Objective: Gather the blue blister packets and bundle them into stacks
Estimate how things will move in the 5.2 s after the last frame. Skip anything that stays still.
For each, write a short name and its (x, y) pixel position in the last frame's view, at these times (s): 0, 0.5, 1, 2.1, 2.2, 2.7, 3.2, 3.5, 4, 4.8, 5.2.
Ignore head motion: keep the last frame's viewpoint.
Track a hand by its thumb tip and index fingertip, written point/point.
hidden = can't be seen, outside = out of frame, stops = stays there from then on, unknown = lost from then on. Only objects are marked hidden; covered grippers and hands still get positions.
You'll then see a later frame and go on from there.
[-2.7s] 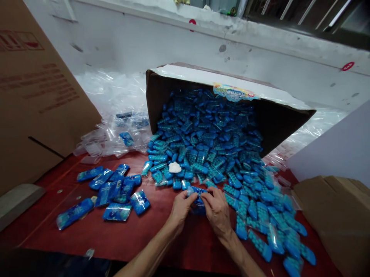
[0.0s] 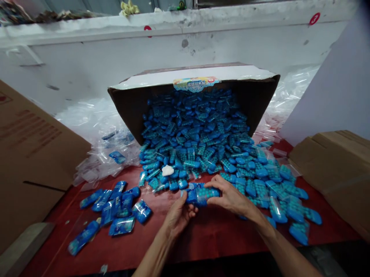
blue printed plastic sleeve: (195, 196) (195, 195) (195, 196) (197, 198) (196, 199) (198, 201) (199, 203) (200, 203) (200, 203) (129, 197) (129, 197)
blue and teal blister packet: (208, 195) (207, 197) (208, 197) (202, 201) (202, 202) (201, 203) (199, 205) (201, 205) (202, 205) (129, 197) (129, 197)
left hand: (187, 192)/(191, 198) (187, 192)/(190, 197) (186, 192)/(189, 202) (191, 193)/(192, 191) (191, 193)/(192, 190) (193, 197)/(196, 193) (194, 199)/(199, 195) (197, 200)/(203, 197) (201, 203)/(205, 200) (124, 203)/(141, 191) (185, 197)/(186, 196)
right hand: (209, 201)/(203, 188) (209, 201)/(204, 188) (211, 201)/(206, 189) (204, 203)/(199, 193) (206, 203)/(199, 192) (202, 214)/(202, 182) (203, 210)/(203, 180) (204, 207)/(205, 179) (207, 208)/(205, 180) (204, 188)/(201, 186) (201, 189)/(200, 190)

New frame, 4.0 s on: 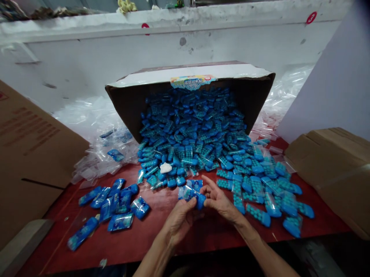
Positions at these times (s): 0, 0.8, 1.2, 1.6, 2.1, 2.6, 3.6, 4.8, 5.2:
blue printed plastic sleeve: (197, 199) (131, 192) stops
blue and teal blister packet: (198, 200) (131, 192) stops
blue printed plastic sleeve: hidden hidden hidden hidden (191, 184) (192, 188) (195, 187) (197, 190) (198, 190)
left hand: (197, 198)/(201, 196) (123, 199)/(139, 188) (182, 193)/(184, 193) (159, 190)/(156, 183) (164, 193)/(163, 187) (188, 188)/(191, 188) (193, 185)/(194, 188) (195, 186)/(195, 192) (197, 187)/(197, 189)
right hand: (204, 203)/(202, 176) (201, 185)/(198, 183) (198, 185)/(198, 187) (199, 185)/(199, 187) (198, 187)/(197, 188) (194, 189)/(192, 189) (197, 184)/(196, 187) (198, 186)/(199, 192) (200, 184)/(200, 192)

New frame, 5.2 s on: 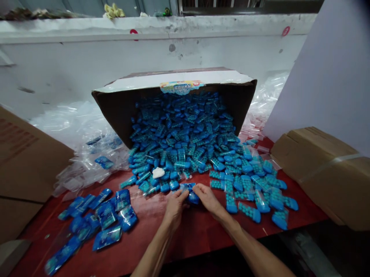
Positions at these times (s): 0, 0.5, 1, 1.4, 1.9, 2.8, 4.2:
blue and teal blister packet: (217, 175) (217, 175) (217, 175) (217, 175) (217, 175) (217, 176) (198, 191)
left hand: (190, 190)/(191, 192) (191, 193)/(189, 199) (188, 190)/(186, 197) (188, 191)/(189, 193) (184, 187)/(186, 190) (184, 193)/(185, 199) (180, 192)/(182, 199)
right hand: (193, 186)/(193, 195) (192, 189)/(192, 195) (192, 192)/(193, 188) (195, 191)/(197, 174) (193, 193)/(195, 178) (217, 186)/(213, 184) (200, 191)/(196, 182)

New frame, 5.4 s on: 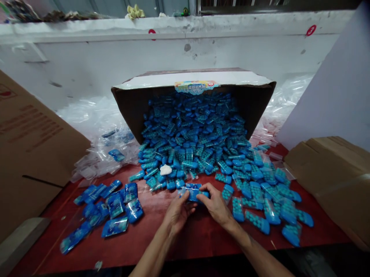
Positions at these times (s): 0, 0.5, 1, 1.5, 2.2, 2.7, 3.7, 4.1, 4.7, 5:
blue printed plastic sleeve: (194, 194) (194, 194) (195, 196) (193, 206) (194, 202) (190, 201) hidden hidden hidden hidden
blue and teal blister packet: (201, 195) (197, 197) (196, 199) (194, 211) (197, 205) (193, 204) hidden hidden hidden hidden
blue printed plastic sleeve: hidden hidden hidden hidden hidden hidden (191, 190) (191, 190) (192, 183) (194, 191)
blue sleeved packet: (115, 227) (115, 227) (115, 227) (115, 227) (115, 227) (115, 227) (115, 227) (83, 247) (87, 242) (87, 242)
left hand: (190, 192)/(191, 192) (191, 192)/(193, 188) (191, 195)/(195, 194) (191, 206)/(195, 203) (196, 204)/(201, 200) (196, 206)/(201, 201) (174, 197)/(177, 194) (132, 210)/(126, 203) (171, 184)/(172, 182) (192, 188)/(193, 190)
right hand: (199, 195)/(199, 192) (200, 202)/(196, 183) (197, 211)/(198, 178) (194, 238)/(194, 182) (199, 218)/(201, 180) (198, 216)/(197, 187) (199, 189)/(200, 191) (198, 188)/(200, 191) (200, 186)/(201, 182) (196, 190)/(196, 186)

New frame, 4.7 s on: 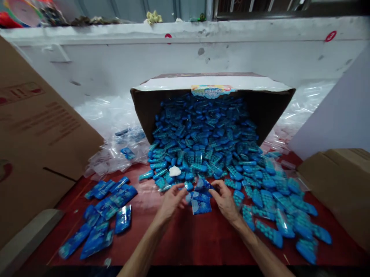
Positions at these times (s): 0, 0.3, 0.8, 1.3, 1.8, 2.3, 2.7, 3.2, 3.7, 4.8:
blue printed plastic sleeve: (203, 186) (204, 195) (204, 186) (206, 187) (207, 195) (207, 198) (211, 197) (211, 198) (205, 199) (201, 200)
blue and teal blister packet: hidden hidden hidden hidden hidden hidden hidden hidden (224, 198) (216, 205)
left hand: (182, 186)/(182, 184) (203, 192)/(203, 194) (205, 180)/(204, 182) (208, 181)/(206, 183) (207, 191)/(204, 193) (209, 198)/(208, 197) (212, 200)/(209, 198) (216, 202)/(214, 205) (205, 203)/(204, 208) (196, 199)/(198, 207)
right hand: (211, 190)/(211, 186) (207, 194)/(206, 190) (207, 179)/(208, 186) (208, 181)/(208, 189) (244, 207)/(240, 207) (228, 193)/(227, 185) (215, 196)/(218, 182) (294, 223)/(306, 215) (280, 210)/(290, 201) (217, 202)/(212, 197)

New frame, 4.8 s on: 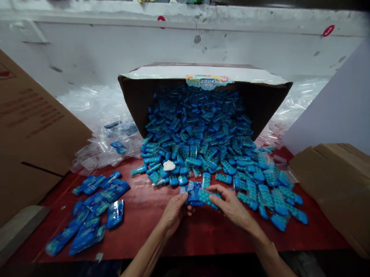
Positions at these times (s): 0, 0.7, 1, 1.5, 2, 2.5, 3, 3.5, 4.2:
blue printed plastic sleeve: (195, 194) (195, 192) (198, 199) (200, 204) (139, 184) (134, 181) stops
blue and teal blister packet: (209, 199) (202, 195) (201, 201) (201, 207) (139, 184) (134, 181) stops
left hand: (189, 193)/(192, 201) (192, 190)/(194, 191) (193, 194)/(198, 194) (198, 199)/(204, 196) (130, 189)/(146, 183) (184, 192)/(185, 192) (190, 192)/(190, 194) (190, 198)/(187, 191) (194, 190)/(193, 192)
right hand: (211, 196)/(206, 191) (203, 197)/(202, 192) (205, 207)/(200, 181) (202, 217)/(200, 182) (203, 191)/(199, 183) (201, 188)/(201, 190) (201, 187)/(200, 190) (199, 194)/(198, 196) (196, 189)/(196, 186)

